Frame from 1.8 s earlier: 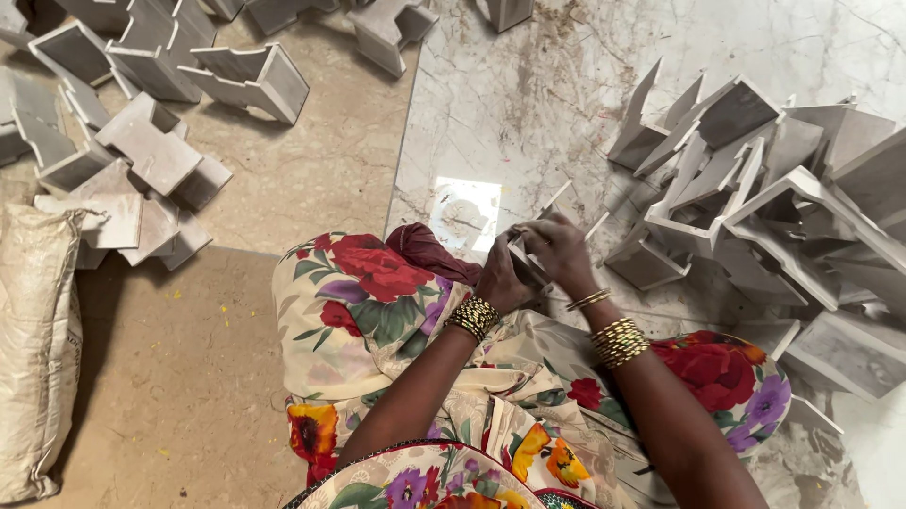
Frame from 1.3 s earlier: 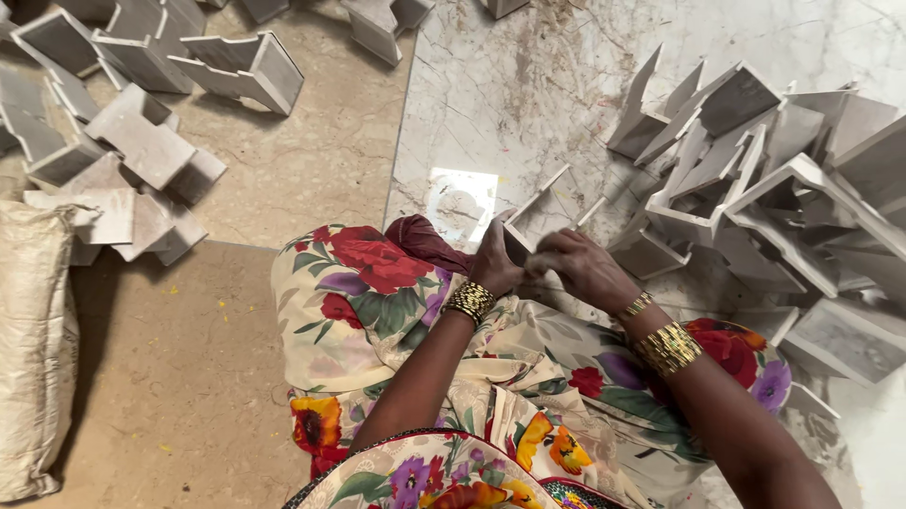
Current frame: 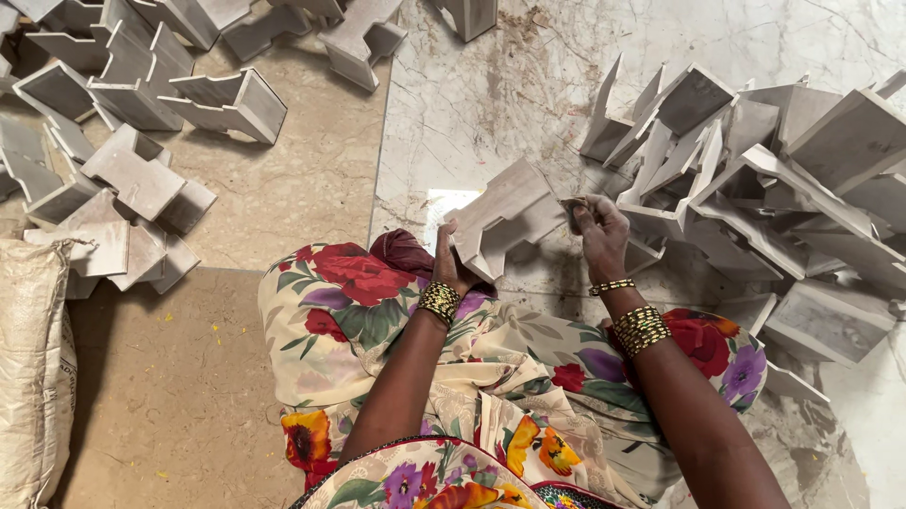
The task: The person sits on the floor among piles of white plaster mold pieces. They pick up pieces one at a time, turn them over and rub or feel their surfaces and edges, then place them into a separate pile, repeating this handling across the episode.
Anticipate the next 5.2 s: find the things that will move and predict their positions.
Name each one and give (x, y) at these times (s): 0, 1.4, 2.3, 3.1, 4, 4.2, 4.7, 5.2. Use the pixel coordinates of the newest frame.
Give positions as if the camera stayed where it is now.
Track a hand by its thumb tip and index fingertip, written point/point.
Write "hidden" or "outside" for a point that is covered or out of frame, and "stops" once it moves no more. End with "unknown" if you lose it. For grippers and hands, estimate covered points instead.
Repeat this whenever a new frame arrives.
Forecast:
white U-shaped plaster piece: (505, 219) (514, 241) (497, 222) (520, 231) (515, 219) (471, 215) (485, 215) (503, 233)
small folded sandpaper scrap: (575, 211) (569, 198) (545, 227) (495, 259) (490, 244) (451, 273) (542, 213) (508, 219)
left hand: (453, 219)/(478, 216) (460, 222)/(479, 219) (446, 218)/(464, 213) (458, 221)/(481, 217) (456, 224)/(487, 223) (432, 217)/(471, 212) (457, 218)/(418, 210) (510, 270)/(464, 196)
right hand: (577, 204)/(572, 196) (573, 201)/(568, 191) (550, 229)/(542, 216) (499, 276)/(501, 268) (479, 241)/(480, 238) (456, 280)/(452, 270) (545, 214)/(544, 204) (511, 225)/(505, 224)

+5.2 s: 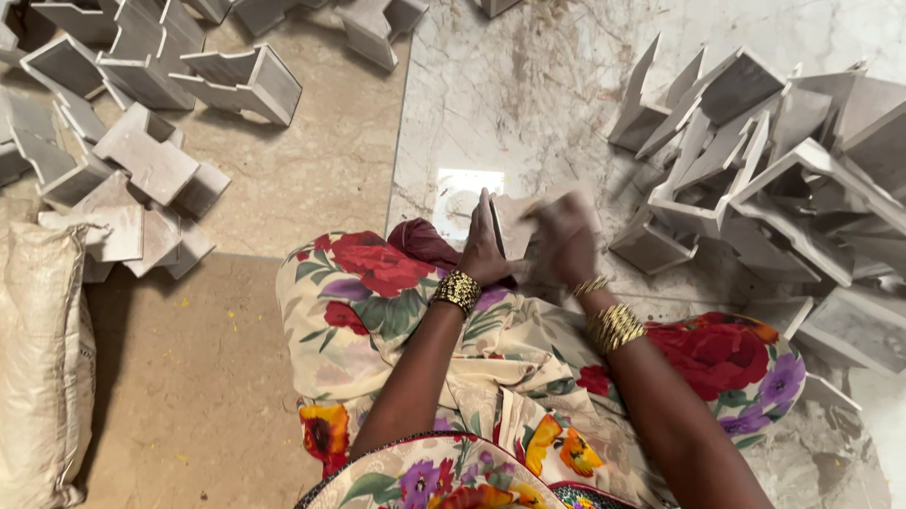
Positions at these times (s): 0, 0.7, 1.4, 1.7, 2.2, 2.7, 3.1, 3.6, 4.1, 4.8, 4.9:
white U-shaped plaster piece: (527, 226) (550, 229) (538, 224) (538, 212) (525, 200) (523, 199) (528, 200) (524, 200) (544, 198) (628, 182) (623, 180)
small folded sandpaper scrap: (532, 212) (501, 201) (594, 180) (510, 223) (582, 208) (570, 155) (556, 194) (524, 149) (500, 219) (560, 196) (515, 177)
left hand: (532, 264)/(486, 186) (534, 274)/(495, 192) (533, 279)/(488, 195) (531, 250)/(481, 189) (539, 260)/(498, 203) (529, 242)/(480, 191) (528, 243)/(483, 190) (526, 244)/(487, 191) (526, 240)/(495, 194) (515, 219)/(505, 192) (480, 197)/(479, 184)
right hand: (536, 218)/(529, 217) (501, 217)/(495, 199) (589, 177)/(587, 176) (512, 221)/(511, 220) (587, 209)/(587, 201) (568, 155)/(561, 145) (557, 192)/(551, 192) (529, 149)/(515, 145) (507, 236)/(504, 225) (554, 198)/(555, 195) (515, 180)/(512, 178)

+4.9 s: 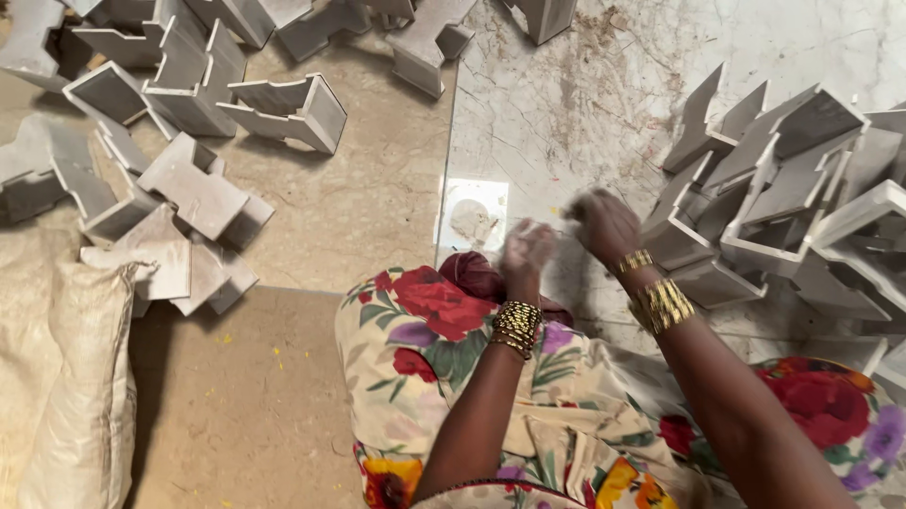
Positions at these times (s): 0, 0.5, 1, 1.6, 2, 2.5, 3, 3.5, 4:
white U-shaped plaster piece: (429, 47) (424, 21) (510, 162) (582, 248) (598, 256) (601, 258) (609, 264) (598, 252) (599, 256)
small folded sandpaper scrap: (573, 211) (421, 62) (543, 203) (566, 266) (653, 230) (639, 207) (636, 239) (618, 258) (582, 210)
left hand: (538, 230)/(532, 216) (528, 229)/(521, 223) (502, 225)/(474, 225) (570, 279)/(548, 235) (599, 294)/(575, 271) (619, 302)/(594, 291) (622, 319)/(598, 252) (612, 298)/(560, 240) (610, 300)/(550, 235)
right hand: (574, 213)/(570, 211) (408, 56)/(403, 49) (539, 199)/(533, 195) (570, 274)/(569, 263) (660, 235)/(653, 223) (641, 214)/(632, 206) (632, 247)/(624, 243) (624, 259)/(616, 254) (586, 212)/(576, 203)

